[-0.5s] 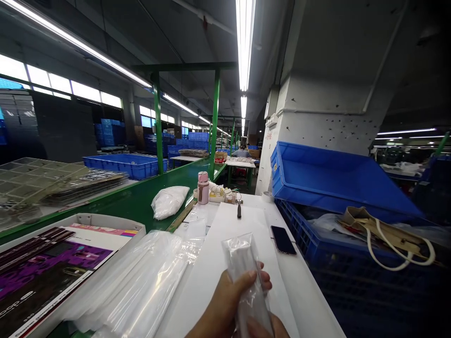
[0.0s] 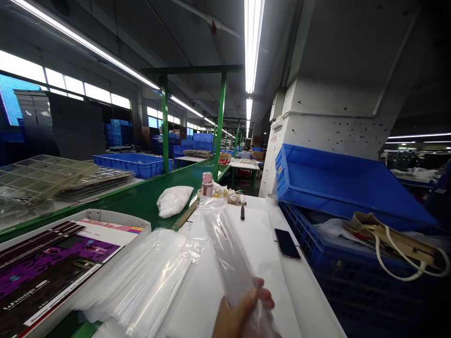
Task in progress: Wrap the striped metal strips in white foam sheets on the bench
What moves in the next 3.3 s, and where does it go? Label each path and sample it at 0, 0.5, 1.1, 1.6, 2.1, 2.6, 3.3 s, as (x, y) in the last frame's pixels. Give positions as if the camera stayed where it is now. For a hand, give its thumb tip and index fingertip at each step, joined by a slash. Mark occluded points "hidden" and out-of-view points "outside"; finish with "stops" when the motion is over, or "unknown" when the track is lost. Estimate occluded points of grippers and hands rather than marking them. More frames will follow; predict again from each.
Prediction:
clear plastic bag with foam-wrapped strips: (236, 268) (251, 301) outside outside (256, 337) (262, 336) outside
left hand: (257, 286)/(259, 283) (240, 266)/(279, 292) outside/(262, 333) (257, 285)/(247, 284) (264, 291)/(258, 289) (268, 296)/(259, 286) (269, 301)/(263, 297)

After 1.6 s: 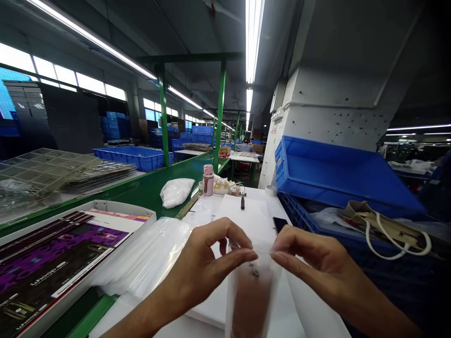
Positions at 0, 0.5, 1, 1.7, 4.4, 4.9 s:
clear plastic bag with foam-wrapped strips: (252, 293) (256, 291) (260, 291) (265, 293) hidden hidden
black smartphone: (281, 226) (281, 226) (281, 226) (281, 226) (281, 227) (287, 218)
left hand: (257, 252)/(249, 253) (263, 257)/(258, 256) (266, 261)/(258, 256) (266, 264)/(262, 263) unknown
right hand: (276, 254)/(276, 266) (275, 264)/(274, 265) (278, 264)/(274, 267) (277, 269)/(275, 277) (280, 228)/(287, 225) (285, 226)/(298, 217)

